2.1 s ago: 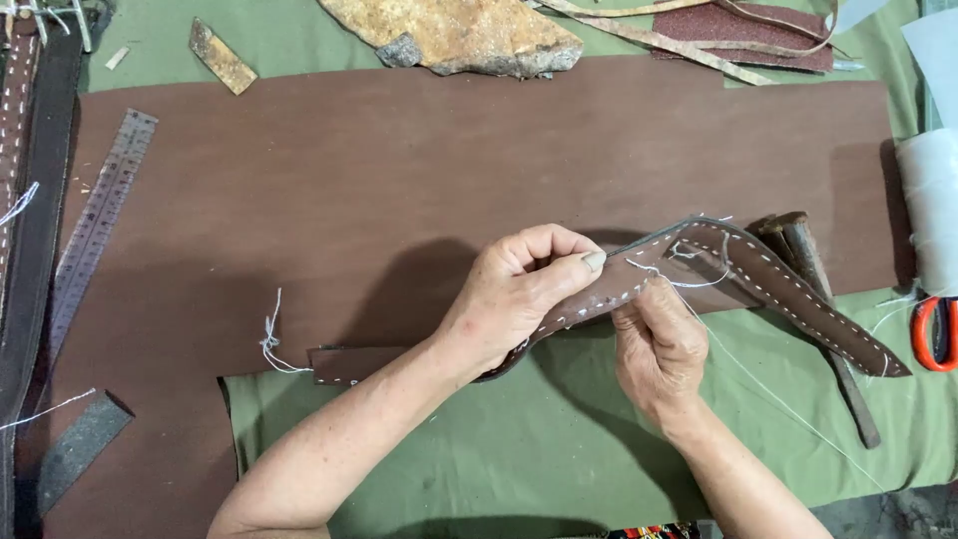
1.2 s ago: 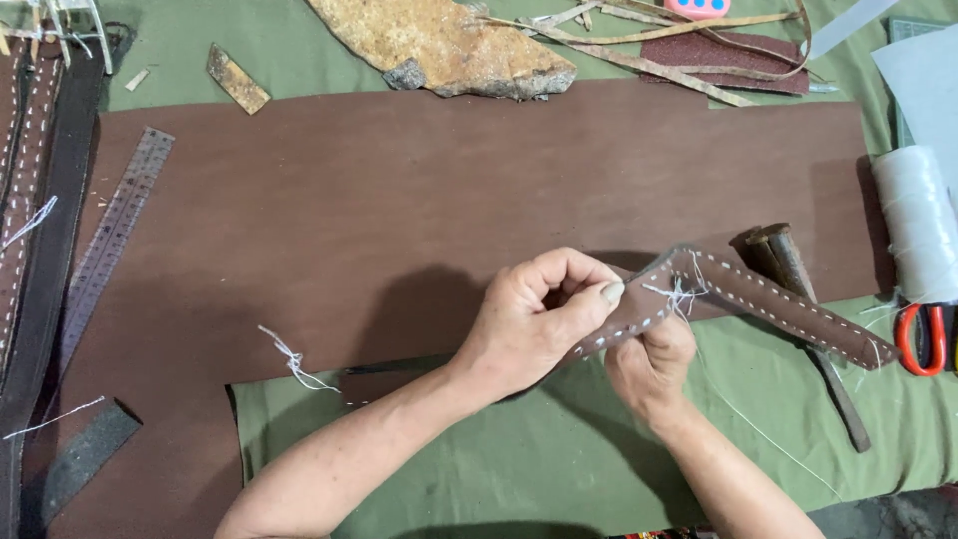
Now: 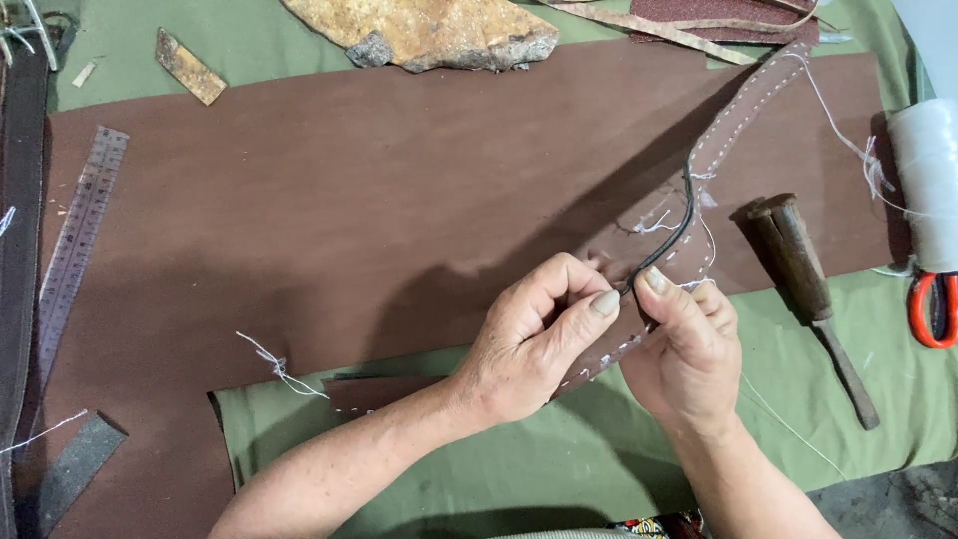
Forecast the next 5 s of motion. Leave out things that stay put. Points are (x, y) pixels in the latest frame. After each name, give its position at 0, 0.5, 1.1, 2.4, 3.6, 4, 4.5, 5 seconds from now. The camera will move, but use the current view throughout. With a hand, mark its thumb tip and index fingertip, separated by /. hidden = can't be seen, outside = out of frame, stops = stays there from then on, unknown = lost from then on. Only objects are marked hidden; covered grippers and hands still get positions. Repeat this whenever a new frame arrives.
brown leather belt with white stitching: (635, 299) (638, 292) (640, 288) (614, 277) (597, 271) stops
wooden-handled awl: hidden hidden hidden hidden (617, 310) (620, 317) (597, 324) (597, 324)
long white sewing thread: (778, 416) (778, 416) (778, 416) (778, 416) (778, 416) (778, 416) (661, 271) (626, 260)
left hand: (607, 298)/(611, 311) (627, 329)/(618, 308) (616, 326)/(602, 311) (592, 288)/(587, 278) (565, 256)/(565, 270) (571, 259)/(571, 274) (580, 252)/(582, 260) (581, 255)/(581, 264)
right hand: (645, 269)/(654, 314) (649, 281)/(633, 291) (652, 284)/(613, 305) (632, 244)/(603, 274) (597, 342)/(586, 296) (597, 348)/(584, 310) (687, 300)/(694, 293) (622, 304)/(656, 244)

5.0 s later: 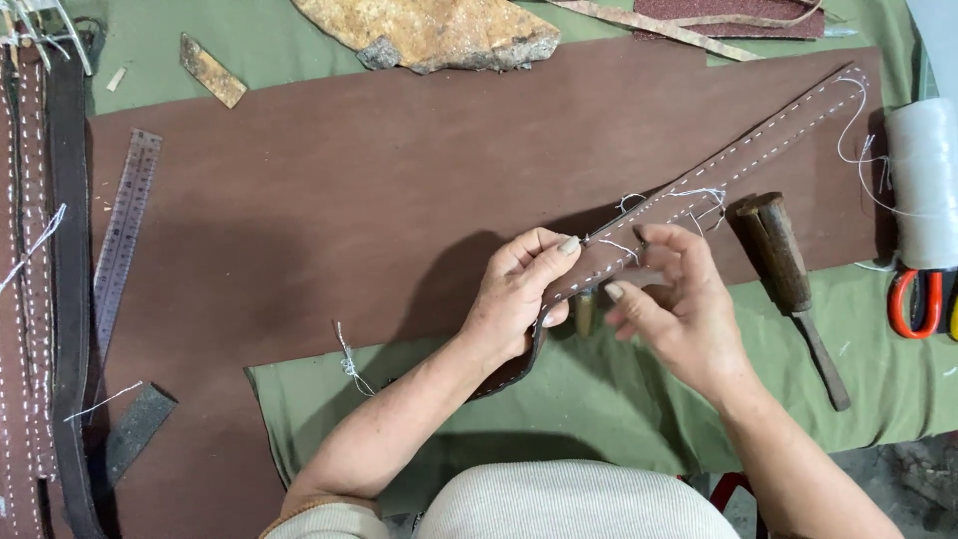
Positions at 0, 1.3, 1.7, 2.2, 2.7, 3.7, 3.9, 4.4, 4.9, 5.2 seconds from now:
brown leather belt with white stitching: (594, 260) (594, 276) (601, 275) (589, 269) (626, 304) (597, 266) (588, 265) (578, 259) stops
long white sewing thread: (621, 249) (694, 357) (690, 352) (711, 389) (679, 339) (694, 148) (745, 132) stops
left hand: (579, 244)/(579, 252) (583, 246)/(579, 264) (586, 255)/(583, 268) (575, 248)/(576, 259) (607, 296)/(607, 293) (579, 259)/(581, 263) (566, 255)/(570, 261) (560, 244)/(564, 253) (556, 243)/(557, 257) (553, 245)/(554, 259)
right hand: (615, 288)/(649, 233) (607, 225)/(584, 245) (600, 227)/(585, 232) (618, 266)/(610, 259) (596, 239)/(603, 241) (780, 292)/(753, 268) (655, 308)/(640, 288) (599, 295)/(563, 311) (579, 320)/(588, 298) (590, 322)/(585, 304)

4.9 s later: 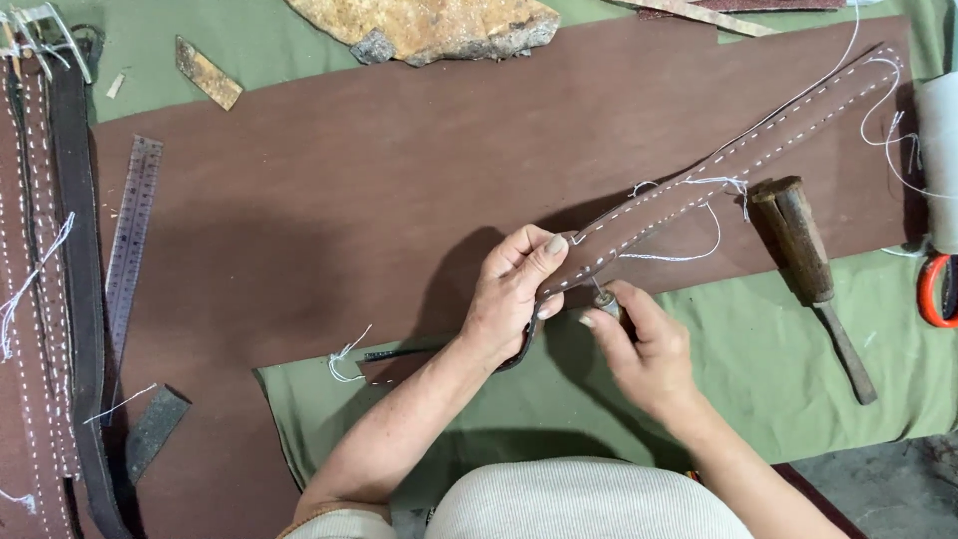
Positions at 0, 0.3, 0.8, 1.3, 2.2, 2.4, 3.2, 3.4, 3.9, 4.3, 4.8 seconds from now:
brown leather belt with white stitching: (584, 256) (585, 255) (589, 251) (583, 251) (582, 243) (587, 232) (566, 222) stops
wooden-handled awl: (608, 305) (608, 306) (621, 321) (611, 310) (616, 315) (621, 309) (625, 314) (617, 314) (615, 322) (612, 321) (604, 319)
left hand: (564, 238)/(565, 252) (561, 240)/(562, 254) (564, 236)/(565, 246) (561, 236)/(567, 243) (560, 233)/(552, 228) (590, 258)/(567, 232) (553, 243)/(554, 225) (546, 237)/(543, 227) (548, 235)/(543, 230) (552, 242)/(547, 232) (543, 240)/(538, 230)
right hand: (590, 316)/(600, 293) (602, 319)/(597, 299) (629, 309)/(602, 306) (588, 313)/(612, 295) (614, 317)/(611, 305) (616, 315)/(616, 295) (637, 301)/(620, 292) (624, 305)/(612, 294) (623, 311)/(614, 303) (626, 297)/(597, 287) (620, 292)/(584, 309)

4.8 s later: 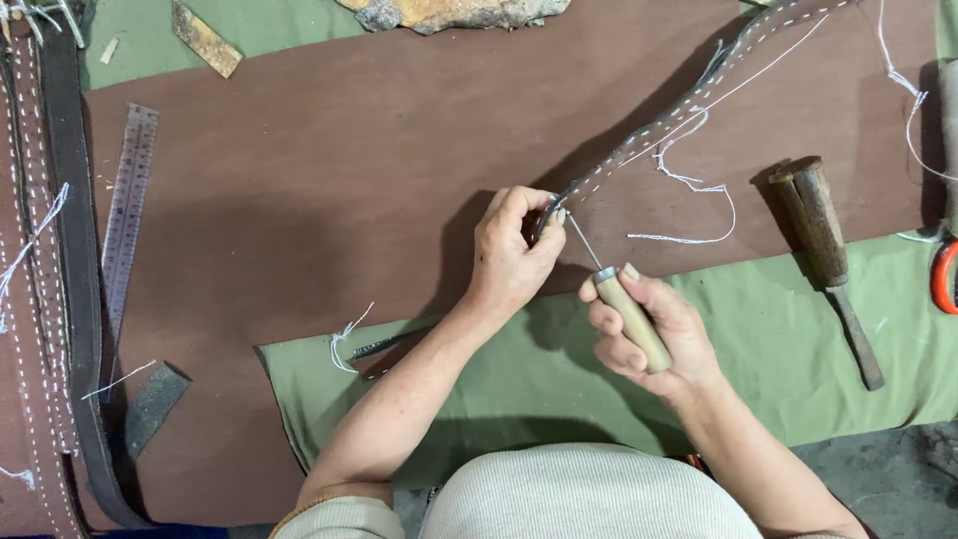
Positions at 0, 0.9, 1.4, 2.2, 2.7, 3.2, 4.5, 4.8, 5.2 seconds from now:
wooden-handled awl: (617, 295) (614, 296) (610, 309) (613, 303) (627, 275) (616, 281) (623, 264) (618, 266) (628, 288)
left hand: (551, 217)/(547, 207) (555, 218)/(552, 204) (554, 212)/(552, 202) (560, 212)/(556, 203) (566, 217)/(561, 213) (562, 215)/(558, 210) (555, 208)/(557, 214) (562, 212)/(561, 222) (560, 214)/(561, 223)
right hand: (629, 271)/(593, 288) (616, 276)/(599, 290) (612, 288)/(584, 294) (604, 296)/(587, 290) (602, 282)/(627, 249) (603, 296)/(607, 267) (610, 277)/(623, 244) (612, 281)/(619, 245) (634, 275)/(605, 265)

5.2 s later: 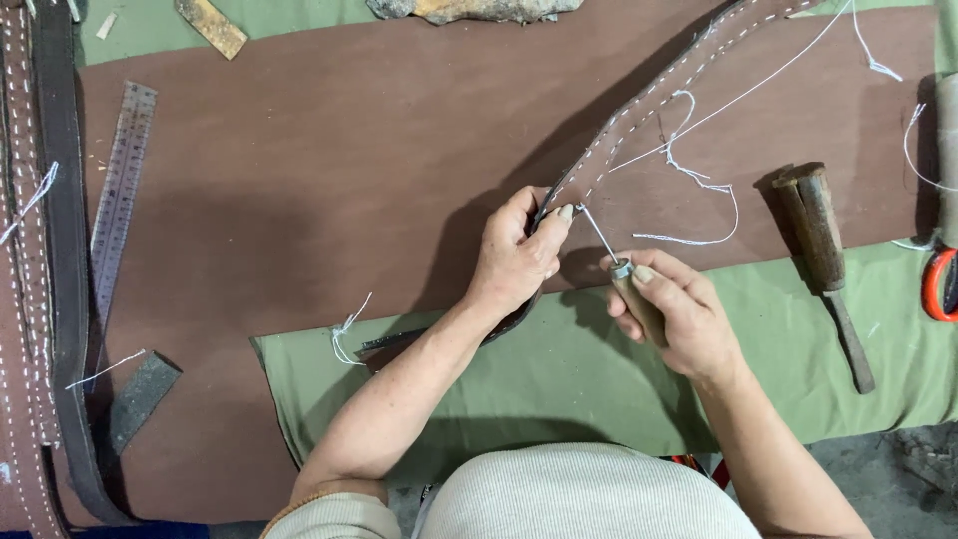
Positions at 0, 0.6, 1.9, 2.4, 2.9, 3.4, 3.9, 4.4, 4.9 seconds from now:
wooden-handled awl: (630, 287) (629, 295) (629, 283) (630, 273) (628, 281) (634, 283) (626, 277) (627, 293) (652, 268)
right hand: (637, 275)/(607, 264) (638, 273)/(604, 289) (615, 292)/(622, 274) (606, 276)/(637, 255) (608, 294)/(620, 279) (618, 292)/(621, 276) (615, 286)/(612, 279) (615, 272)/(602, 295) (641, 272)/(647, 264)

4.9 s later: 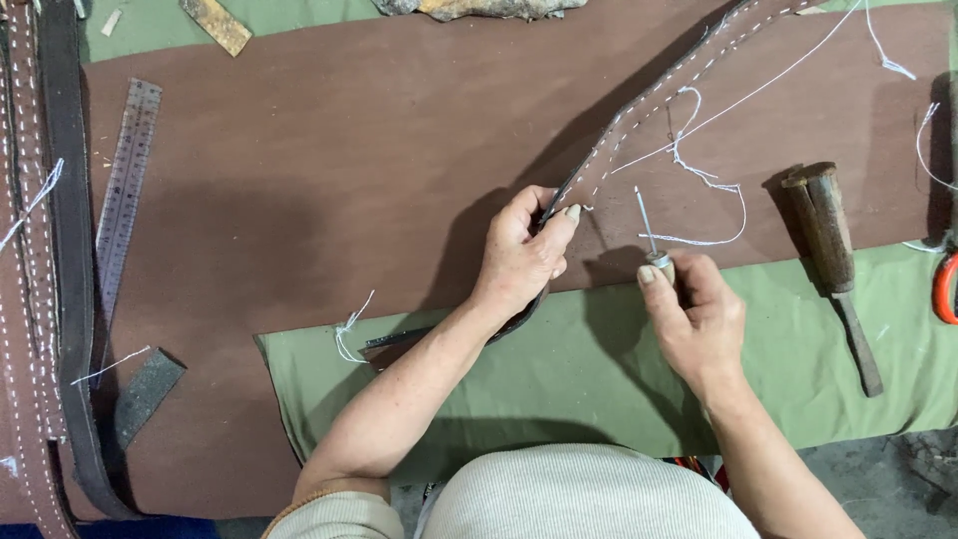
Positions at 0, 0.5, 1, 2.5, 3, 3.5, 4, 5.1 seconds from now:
brown leather belt with white stitching: (581, 190) (598, 193) (593, 186) (597, 192) (604, 198) stops
wooden-handled awl: (660, 268) (647, 272) (631, 278) stops
long white sewing thread: (741, 99) (744, 97) (737, 101) (641, 204) (634, 215) (633, 224) (634, 227) (617, 239)
left hand: (576, 215)/(573, 215) (594, 218)/(583, 226) (583, 205)/(575, 220) (584, 209)/(564, 230) (593, 216)/(579, 223) stops
right hand: (649, 272)/(655, 264) (606, 225)/(611, 211) (672, 227)/(665, 230) (764, 194)/(760, 209) (691, 209)/(661, 216) (650, 229)/(646, 220) (655, 244)/(655, 244) (649, 237)/(651, 218)

